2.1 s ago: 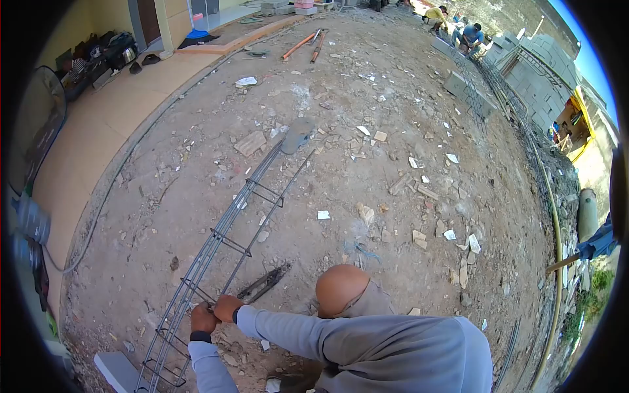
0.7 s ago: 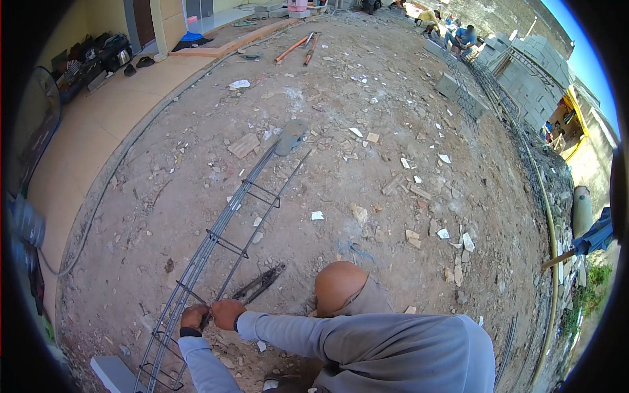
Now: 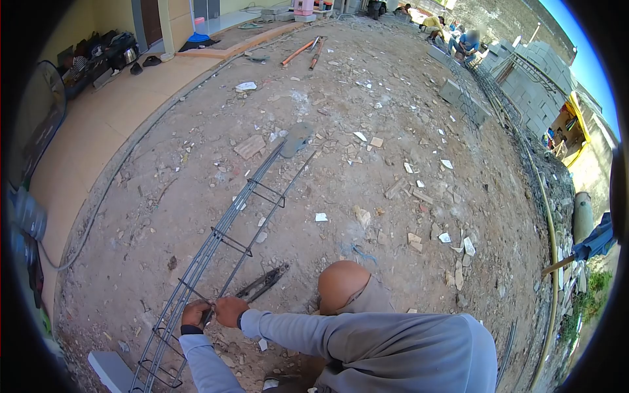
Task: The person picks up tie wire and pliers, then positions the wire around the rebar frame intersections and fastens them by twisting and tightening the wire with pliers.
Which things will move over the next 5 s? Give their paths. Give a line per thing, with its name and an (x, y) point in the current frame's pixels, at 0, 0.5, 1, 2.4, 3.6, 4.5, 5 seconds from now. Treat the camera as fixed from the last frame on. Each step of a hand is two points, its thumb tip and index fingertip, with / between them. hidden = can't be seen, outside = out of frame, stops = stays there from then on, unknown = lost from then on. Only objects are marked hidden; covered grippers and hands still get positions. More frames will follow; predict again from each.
thin tie wire: hidden (211, 310) (212, 310) (217, 306) (225, 310) (245, 323) (239, 326)
left hand: (208, 305)/(210, 303) (205, 304)/(206, 304) (209, 313)/(209, 307) (212, 304)/(215, 307) (216, 304)/(215, 307) (213, 309)/(221, 305) (214, 309)/(223, 307)
right hand: (219, 311)/(223, 311) (214, 308)/(220, 309) (213, 306)/(220, 308) (221, 308)/(223, 308) (225, 314)/(232, 321) (264, 271)/(276, 281) (259, 277)/(265, 278)

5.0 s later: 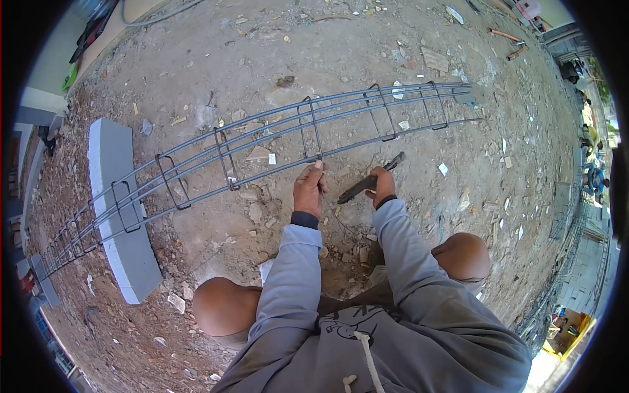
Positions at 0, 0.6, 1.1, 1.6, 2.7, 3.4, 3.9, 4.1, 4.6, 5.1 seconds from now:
dark metal pliers: (371, 180) (353, 183) (350, 176) (343, 179) (346, 200) (347, 206) (349, 193) (341, 202) (324, 203) (327, 212)
thin tie wire: (325, 199) (331, 209) (336, 207) (335, 205) hidden hidden hidden hidden hidden hidden
left hand: (317, 163)/(325, 167) (318, 165)/(325, 168) (318, 166)/(321, 168) (318, 167)/(321, 167) (342, 166)/(345, 164) (336, 170)/(353, 169) (339, 164)/(343, 169) (332, 164)/(332, 170) (327, 171)/(331, 180) (334, 170)/(335, 186)
right hand: (372, 168)/(372, 173) (350, 198)/(358, 189) (351, 194)/(365, 180) (343, 201)/(356, 182) (354, 202)/(360, 194) (349, 221)/(343, 229) (350, 218)/(363, 206) (340, 220)/(346, 216) (316, 225)/(319, 237) (315, 233)/(331, 228)

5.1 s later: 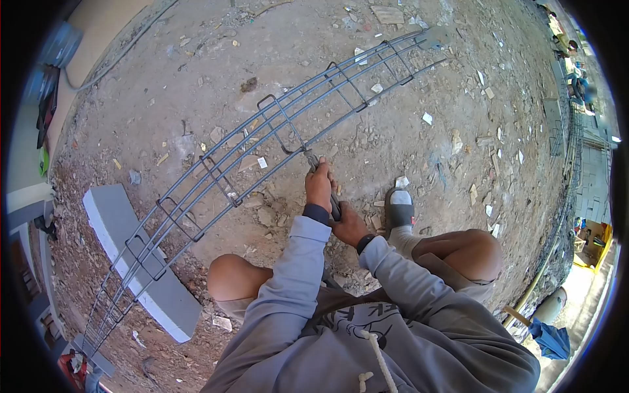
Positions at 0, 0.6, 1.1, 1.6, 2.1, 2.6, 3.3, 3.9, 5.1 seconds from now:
dark metal pliers: (329, 195) (327, 197) (305, 177) (261, 227) (264, 230) (286, 218) (286, 218) (286, 218) hidden
thin tie wire: hidden (348, 262) (329, 255) (309, 248) (248, 252) (254, 224) (238, 201) (237, 207) (238, 211)
left hand: (323, 158)/(329, 172) (303, 164)/(320, 172) (264, 161)/(279, 159) (224, 225)/(232, 220) (234, 261)/(239, 261) (242, 219)/(241, 221) (234, 202)/(227, 192) (228, 194)/(224, 192) (234, 216)/(237, 212)
right hand: (325, 220)/(337, 210) (320, 224)/(319, 231) (307, 193)/(299, 192) (275, 228)/(272, 233) (254, 239)/(252, 229) (262, 227)/(257, 229) (243, 204)/(236, 200) (242, 210)/(243, 205) (238, 210)/(244, 207)

